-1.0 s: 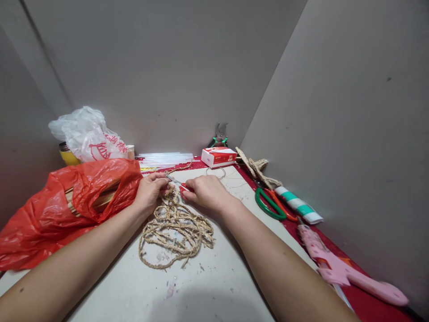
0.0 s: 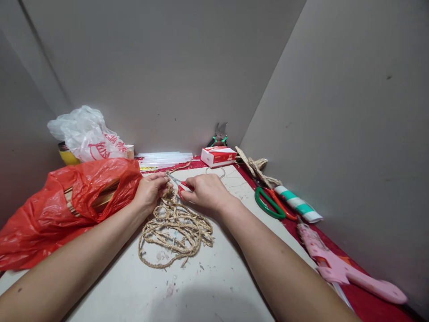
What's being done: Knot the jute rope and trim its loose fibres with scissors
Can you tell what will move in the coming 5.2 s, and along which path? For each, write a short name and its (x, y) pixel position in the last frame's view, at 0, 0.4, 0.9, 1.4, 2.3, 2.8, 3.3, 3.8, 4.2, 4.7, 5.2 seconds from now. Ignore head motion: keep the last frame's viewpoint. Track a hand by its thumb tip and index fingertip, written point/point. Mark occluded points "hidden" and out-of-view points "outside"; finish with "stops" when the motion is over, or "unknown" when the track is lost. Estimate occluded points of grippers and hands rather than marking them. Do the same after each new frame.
small red-handled scissors: (180, 184) (180, 184) (182, 182) (182, 182) (187, 170) (180, 182) stops
left hand: (170, 180)/(166, 175) (168, 181)/(166, 176) (168, 179)/(165, 171) (174, 183)/(174, 176) (176, 181)/(180, 183) (168, 174)/(167, 178) (168, 175)/(166, 178) (167, 173)/(168, 172) stops
right hand: (183, 191)/(190, 191) (184, 190)/(188, 193) (184, 190)/(193, 196) (184, 189)/(192, 195) (185, 178)/(193, 186) (182, 190)/(190, 190) (181, 189)/(190, 192) (184, 187)/(191, 192) (179, 190)/(189, 190) (181, 186)/(188, 192) (182, 186)/(188, 190)

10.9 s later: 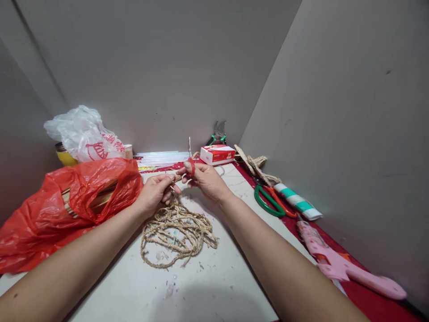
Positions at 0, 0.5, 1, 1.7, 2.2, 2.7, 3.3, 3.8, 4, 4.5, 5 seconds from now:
small red-handled scissors: (190, 160) (205, 154) (197, 158) (179, 179) stops
left hand: (177, 176)/(177, 184) (183, 182)/(183, 184) (173, 173)/(176, 174) (168, 172)/(167, 171) (168, 173)/(167, 170) (168, 172)/(167, 170) (167, 174)/(162, 176) (168, 176)/(164, 174) (169, 176)/(163, 176) (168, 176)/(164, 174) (169, 177)/(167, 169)
right hand: (185, 163)/(180, 175) (200, 149)/(193, 161) (189, 162)/(191, 175) (180, 187)/(189, 185) (181, 186)/(190, 188) stops

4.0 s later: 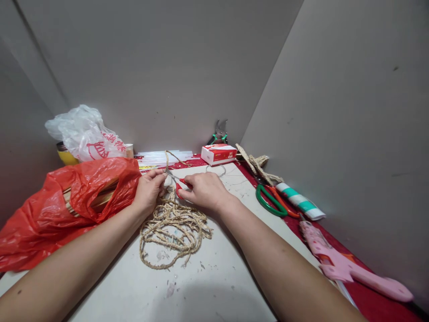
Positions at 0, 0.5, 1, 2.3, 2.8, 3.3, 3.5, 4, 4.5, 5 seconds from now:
small red-handled scissors: (177, 180) (179, 179) (179, 177) (185, 172) (180, 177) (177, 182) stops
left hand: (169, 175)/(164, 175) (169, 175)/(165, 173) (170, 177)/(168, 169) (170, 174)/(168, 172) (167, 169)/(165, 175) stops
right hand: (180, 189)/(188, 189) (183, 185)/(190, 191) (181, 187)/(190, 189) (186, 180)/(191, 185) (182, 185)/(190, 188) stops

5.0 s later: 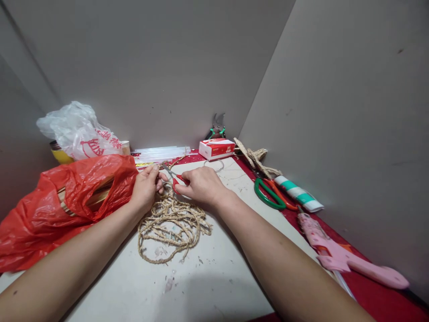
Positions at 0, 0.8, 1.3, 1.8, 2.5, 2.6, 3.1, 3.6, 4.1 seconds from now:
small red-handled scissors: (175, 177) (179, 172) (175, 178) (178, 180) (176, 177) (177, 176) (180, 177) (181, 171) (174, 176)
left hand: (162, 165)/(162, 175) (158, 164)/(161, 164) (164, 166)/(162, 166) (162, 164)/(163, 171) (164, 167)/(165, 173) (163, 167)/(166, 171) (165, 167)/(166, 164) (165, 167)/(167, 165) (173, 170)/(171, 175)
right hand: (177, 183)/(186, 187) (181, 179)/(189, 185) (178, 186)/(188, 191) (172, 185)/(190, 192) (173, 185)/(193, 189) (174, 183)/(195, 188) (178, 185)/(197, 189) (178, 177)/(195, 186) (175, 178)/(175, 195)

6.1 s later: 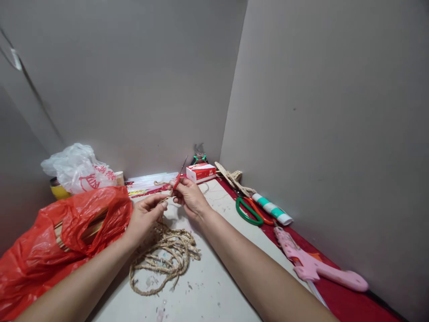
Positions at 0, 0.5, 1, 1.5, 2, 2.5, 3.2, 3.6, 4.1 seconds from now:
long jute rope: (164, 251) (154, 263) (146, 263) (146, 265) stops
small red-handled scissors: (179, 178) (181, 171) (165, 199) (162, 213) (163, 215) (164, 214) (161, 215) stops
left hand: (169, 204)/(169, 198) (171, 200)/(171, 201) (148, 212)/(148, 210) stops
right hand: (170, 182)/(173, 183) (173, 177)/(176, 178) (161, 207)/(175, 211) (167, 222)/(174, 220) (168, 221)/(176, 219) (169, 221)/(177, 219) (165, 222)/(175, 219) (165, 222)/(175, 220) (167, 223)/(176, 227)

